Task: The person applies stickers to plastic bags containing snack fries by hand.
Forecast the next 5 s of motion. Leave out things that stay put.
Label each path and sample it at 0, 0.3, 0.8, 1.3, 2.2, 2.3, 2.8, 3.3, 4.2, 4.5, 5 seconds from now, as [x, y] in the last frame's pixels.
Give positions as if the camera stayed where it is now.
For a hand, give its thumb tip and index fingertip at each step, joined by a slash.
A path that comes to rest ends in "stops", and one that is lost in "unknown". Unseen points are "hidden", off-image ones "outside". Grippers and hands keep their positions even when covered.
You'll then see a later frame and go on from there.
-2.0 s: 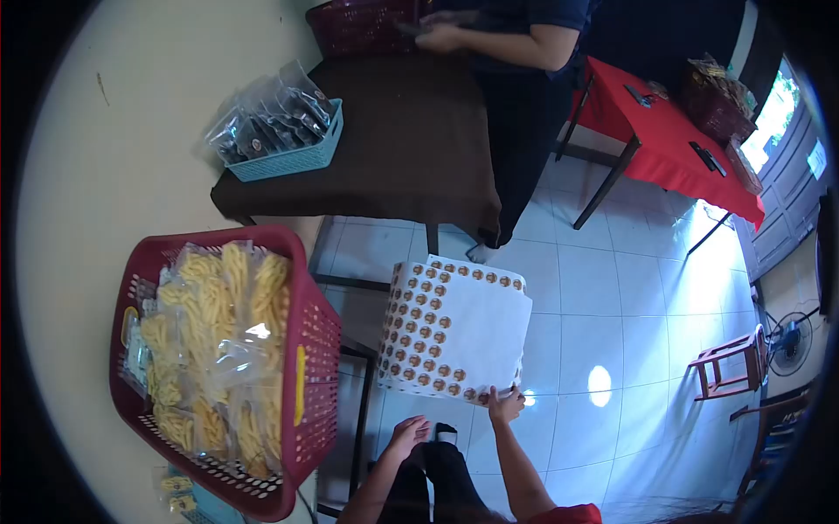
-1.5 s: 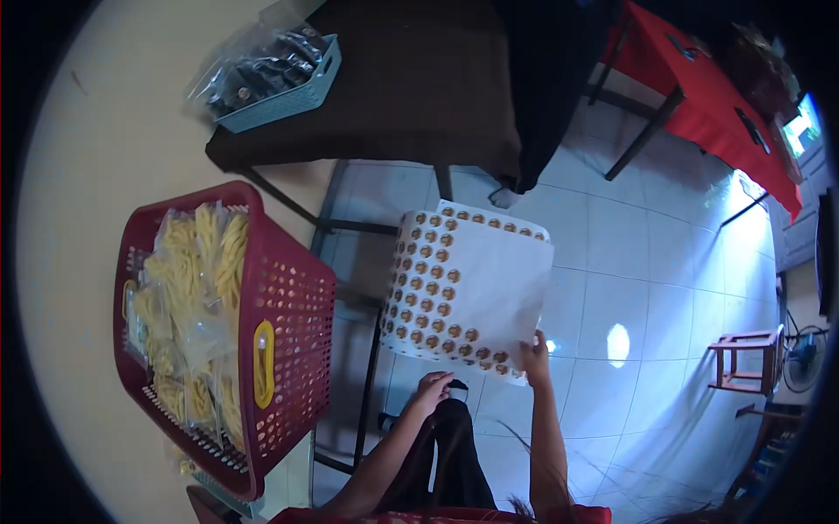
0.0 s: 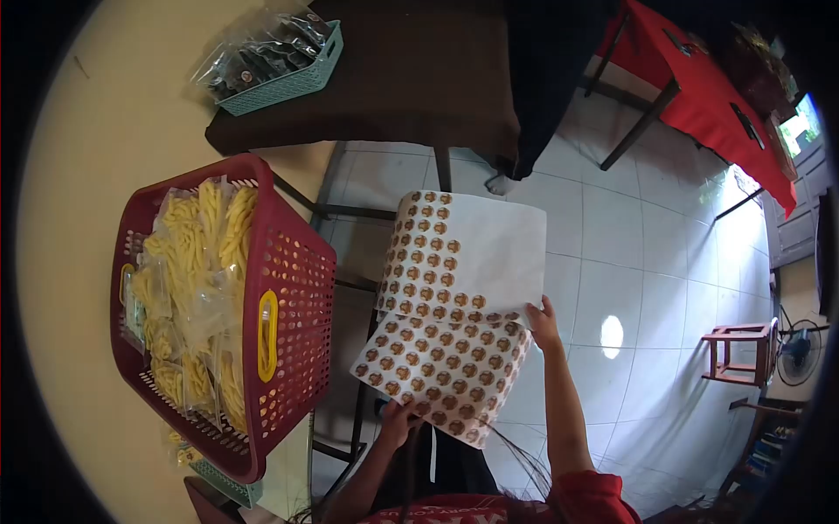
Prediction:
half-used sticker sheet: [461, 257] [461, 256] [453, 249] [455, 246] [458, 243] [457, 245] [448, 247] [446, 245] [461, 272] [485, 292] [518, 306]
full sticker sheet: [443, 371] [421, 395] [402, 406] [390, 354] [421, 341] [419, 344] [422, 345] [407, 343] [425, 366] [416, 300] [391, 282]
left hand: [414, 402]/[414, 393] [397, 422]/[399, 411] [394, 426]/[394, 414] [399, 397]/[400, 391] [406, 399]/[408, 393] [403, 401]/[407, 393] [399, 391]/[411, 383] [402, 390]/[414, 381] [382, 354]/[396, 342] [390, 340]/[403, 332] [400, 329]/[398, 325]
right hand: [530, 305]/[531, 294] [528, 296]/[534, 291] [498, 296]/[528, 284] [510, 291]/[532, 280] [506, 283]/[533, 277] [506, 285]/[529, 275] [492, 287]/[512, 271] [482, 282]/[512, 273] [534, 336]/[539, 318] [543, 353]/[549, 337] [581, 379]/[592, 355]

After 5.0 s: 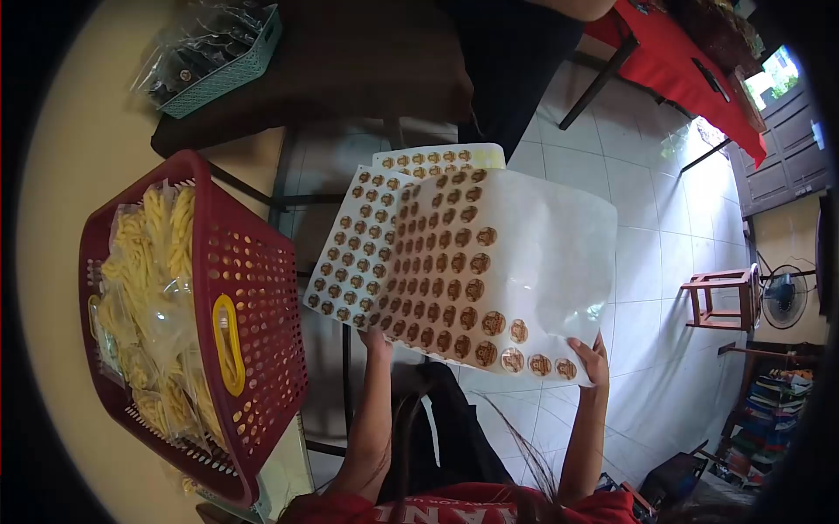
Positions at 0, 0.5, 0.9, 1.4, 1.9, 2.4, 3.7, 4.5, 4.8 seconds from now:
half-used sticker sheet: [493, 272] [562, 304] [671, 425] hidden hidden outside outside hidden hidden
clear bag of snack fries: hidden hidden hidden hidden hidden hidden hidden [705, 160] [801, 227]
left hand: [373, 313]/[370, 309] [401, 330]/[420, 313] [359, 395]/[369, 352] outside outside/[232, 516] [143, 426]/[135, 399] [637, 332]/[641, 314] [691, 323]/[691, 309] [729, 312]/[727, 301]
right hand: [571, 341]/[578, 315] [641, 386]/[650, 348] [689, 465]/[706, 416] [716, 368]/[717, 312] [703, 400]/[709, 343] [534, 372]/[527, 325] [648, 374]/[643, 360] [704, 158]/[697, 160] [801, 236]/[799, 232]

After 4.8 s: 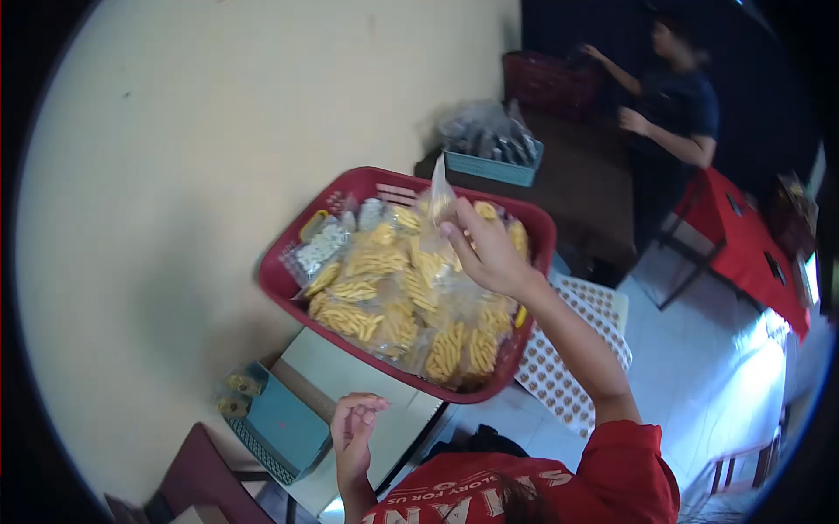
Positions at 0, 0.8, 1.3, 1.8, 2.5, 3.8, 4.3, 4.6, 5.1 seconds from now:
full sticker sheet: [570, 360] [570, 360] [581, 347] [582, 331] [578, 337] stops
clear bag of snack fries: [440, 223] [624, 403] [563, 354] [560, 357] [569, 353] [562, 356] [572, 346] [575, 340] [503, 381]
round logo sticker: hidden hidden hidden hidden hidden hidden [600, 377] [617, 346] [526, 411]
left hand: [371, 413]/[372, 403] [589, 447]/[596, 407] [570, 372]/[561, 364] [569, 374]/[560, 366] [578, 373]/[570, 363] [573, 378]/[565, 367] [581, 370]/[573, 356] [581, 365]/[572, 349] [507, 417]/[502, 394]
right hand: [449, 229]/[449, 226] [654, 374]/[656, 367] [579, 371]/[584, 359] [573, 341]/[576, 328] [598, 387]/[599, 383] [590, 375]/[592, 371] [602, 377]/[605, 373] [624, 351]/[625, 339] [545, 429]/[545, 395]

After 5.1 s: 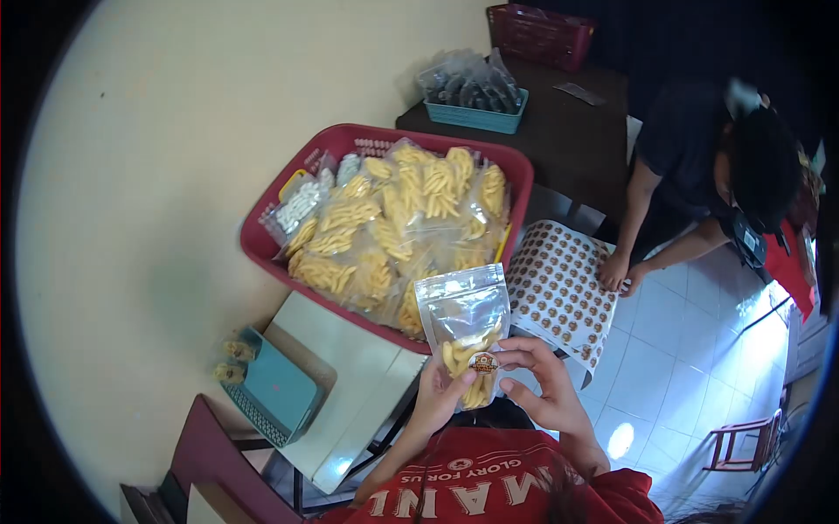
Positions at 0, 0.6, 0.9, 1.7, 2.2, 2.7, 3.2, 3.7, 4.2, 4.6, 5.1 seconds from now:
clear bag of snack fries: [464, 330] [376, 355] [383, 348] [392, 366] [353, 401] [251, 407] [242, 380] [245, 346] stops
round logo sticker: [482, 363] [393, 394] [406, 379] [424, 377] [366, 402] [256, 409] [245, 390] [248, 355] [252, 351] hidden hidden
left hand: [466, 370]/[465, 345] [398, 393]/[386, 372] [408, 381]/[389, 363] [416, 385]/[407, 374] [365, 413]/[356, 401] [252, 415]/[252, 405] [241, 423]/[228, 417] [244, 451]/[237, 449] unknown
right hand: [504, 385]/[504, 346] [414, 426]/[410, 384] [430, 413]/[423, 367] [448, 428]/[424, 385] [393, 425]/[364, 387] [271, 410]/[254, 386] [251, 387]/[251, 379] [252, 348]/[253, 344] [256, 341]/[255, 336] [264, 349]/[261, 338] [283, 329]/[273, 315]

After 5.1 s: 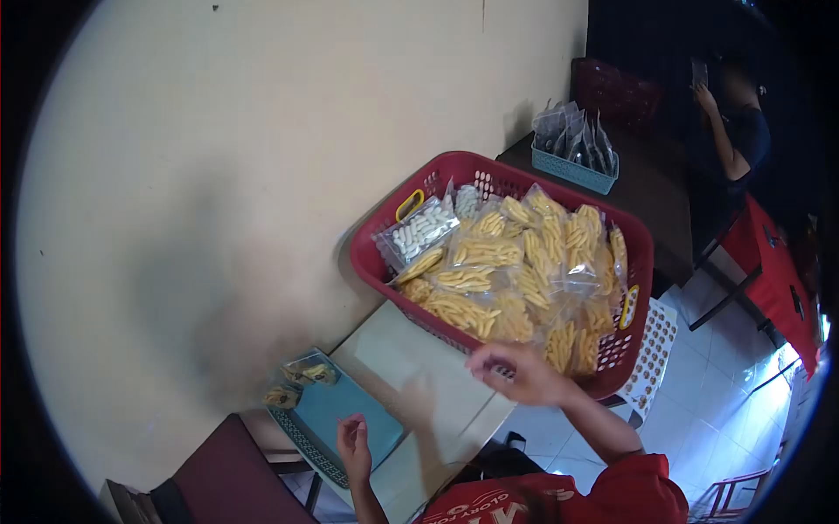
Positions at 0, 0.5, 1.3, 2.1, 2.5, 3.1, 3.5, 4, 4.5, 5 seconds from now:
clear bag of snack fries: hidden [513, 333] [595, 444] [605, 431] [645, 390] [643, 377] [644, 381] [644, 385] [658, 388] [663, 384]
round logo sticker: hidden hidden hidden hidden hidden hidden hidden hidden [656, 363] [683, 392]
left hand: [362, 425]/[360, 419] [452, 453]/[447, 447] [484, 457]/[517, 441] [601, 439]/[596, 426] [649, 396]/[636, 386] [649, 385]/[636, 379] unknown
right hand: [478, 381]/[468, 364] [506, 344]/[481, 325] [616, 402]/[611, 402] [654, 387]/[648, 388] [640, 379]/[639, 369] [637, 380]/[637, 374] [639, 380]/[638, 378] [640, 377]/[640, 376] [658, 364]/[659, 363] [688, 389]/[691, 376]

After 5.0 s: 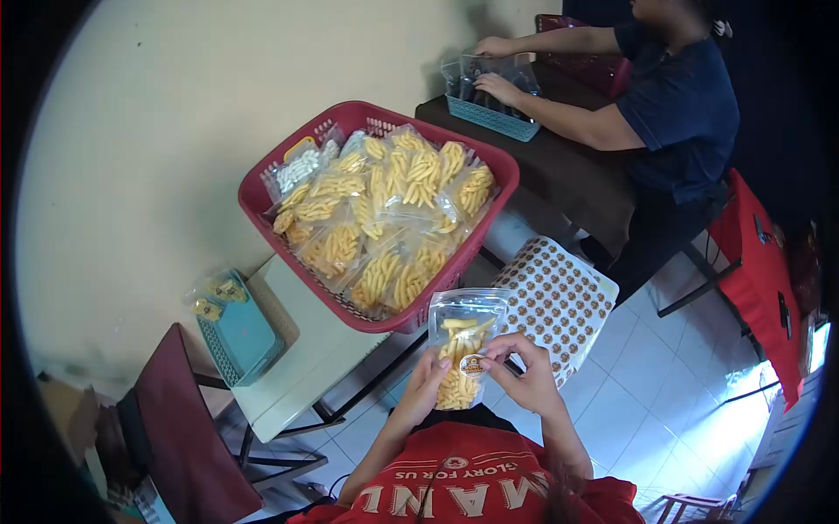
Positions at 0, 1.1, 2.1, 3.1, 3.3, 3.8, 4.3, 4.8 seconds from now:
clear bag of snack fries: [463, 346] [334, 339] [335, 339] [349, 346] [343, 344] [343, 343] [361, 376] [346, 397]
round logo sticker: [472, 364] [334, 356] [341, 344] [354, 354] [350, 359] [350, 355] [363, 396] [352, 420]
left hand: [445, 356]/[453, 347] [340, 362]/[342, 344] [340, 361]/[340, 343] [340, 362]/[349, 344] [331, 360]/[347, 349] [332, 363]/[342, 346] [338, 379]/[356, 360] [327, 365]/[336, 368]
right hand: [486, 364]/[491, 347] [352, 362]/[350, 349] [349, 381]/[349, 349] [363, 383]/[354, 355] [365, 384]/[362, 355] [356, 394]/[345, 371] [371, 344]/[375, 313] [346, 364]/[348, 362]

